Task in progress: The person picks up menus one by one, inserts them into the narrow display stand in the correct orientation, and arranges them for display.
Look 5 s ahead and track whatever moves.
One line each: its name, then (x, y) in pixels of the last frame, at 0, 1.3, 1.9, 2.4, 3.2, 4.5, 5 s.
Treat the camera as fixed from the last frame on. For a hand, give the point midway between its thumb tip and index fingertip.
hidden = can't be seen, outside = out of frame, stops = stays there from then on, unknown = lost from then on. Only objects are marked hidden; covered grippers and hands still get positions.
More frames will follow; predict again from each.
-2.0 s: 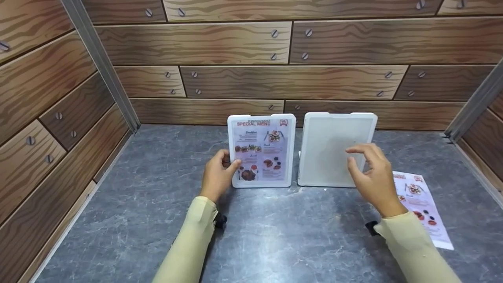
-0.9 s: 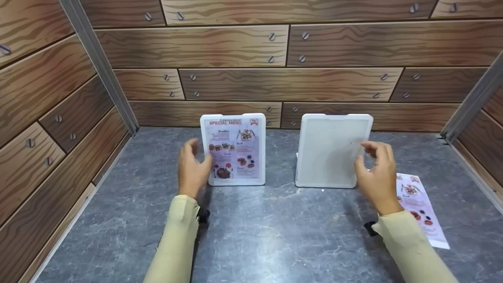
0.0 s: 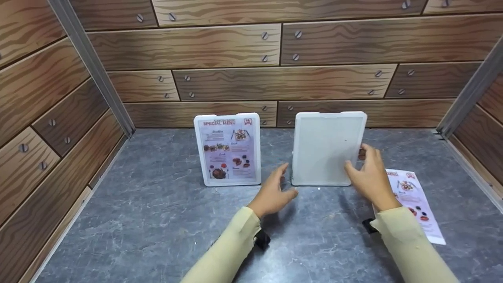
white display stand: (328, 149) (327, 148) (318, 150) (308, 152) stops
special menu sheet: (410, 205) (410, 205) (410, 205) (410, 205) (410, 205) (394, 197) hidden
left hand: (298, 179) (303, 185) (295, 181) (287, 182) (283, 180) (322, 212) (322, 217)
right hand: (358, 156) (357, 157) (348, 159) (340, 162) (343, 163) (403, 189) unknown

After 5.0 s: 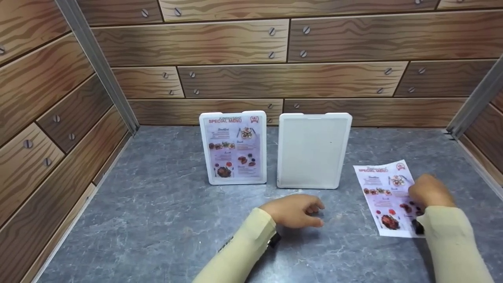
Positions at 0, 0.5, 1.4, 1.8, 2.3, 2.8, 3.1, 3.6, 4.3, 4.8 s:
special menu sheet: hidden hidden (390, 177) (385, 173) (382, 170) (356, 169) (334, 173) (320, 173) (313, 167) (309, 171)
left hand: (329, 218) (327, 214) (326, 213) (325, 212) (324, 210) (318, 193) (312, 188) (300, 183) (296, 173) (292, 170)

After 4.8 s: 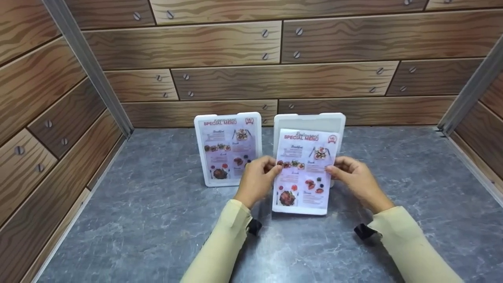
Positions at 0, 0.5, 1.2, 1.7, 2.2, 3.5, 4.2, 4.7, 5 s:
special menu sheet: (304, 171) (302, 170) (300, 160) (303, 151) (310, 159) (325, 150) (336, 146) (318, 145) (313, 141)
left hand: (288, 171) (287, 169) (285, 167) (286, 166) (290, 170) (297, 188) (295, 188) (294, 169) (292, 166)
right hand: (331, 170) (331, 168) (331, 168) (331, 166) (337, 162) (349, 153) (359, 148) (347, 152) (347, 154)

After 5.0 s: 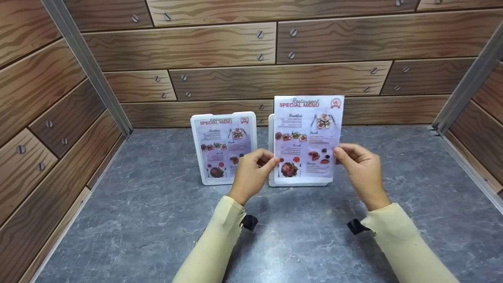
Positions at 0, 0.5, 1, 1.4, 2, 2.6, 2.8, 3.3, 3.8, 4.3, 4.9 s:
special menu sheet: (307, 139) (307, 143) (311, 147) (309, 147) (315, 148) (316, 124) (318, 109) (324, 71) stops
left hand: (286, 164) (283, 164) (285, 166) (284, 165) (288, 167) (292, 168) (289, 154) (283, 114) stops
right hand: (340, 152) (342, 151) (341, 151) (339, 154) (341, 150) (343, 121) (343, 109) (349, 72) (346, 68) (344, 68) (341, 72)

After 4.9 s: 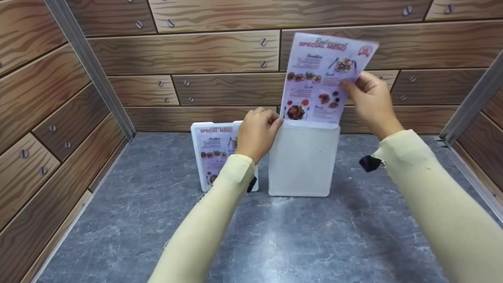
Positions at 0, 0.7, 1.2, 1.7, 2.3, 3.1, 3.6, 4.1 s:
special menu sheet: (324, 79) (321, 78) (322, 78) (326, 80) (321, 86) (313, 87) (312, 89) (307, 112)
left hand: (287, 125) (288, 125) (287, 124) (283, 121) (286, 115) (286, 110) (285, 107) (283, 124)
right hand: (344, 83) (351, 78) (351, 83) (353, 93) (351, 89) (346, 89) (343, 91) (338, 110)

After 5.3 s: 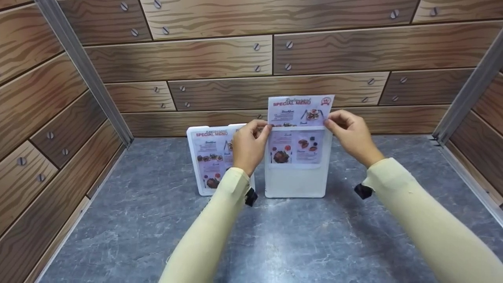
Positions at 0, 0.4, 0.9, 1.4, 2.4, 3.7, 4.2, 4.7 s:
special menu sheet: (299, 134) (300, 135) (299, 144) (300, 147) (297, 154) (297, 159) stops
left hand: (277, 129) (277, 120) (278, 125) (282, 123) (280, 125) (280, 128) (282, 133) (274, 165)
right hand: (329, 125) (330, 118) (328, 125) (332, 121) (331, 124) (332, 128) (331, 131) (333, 158)

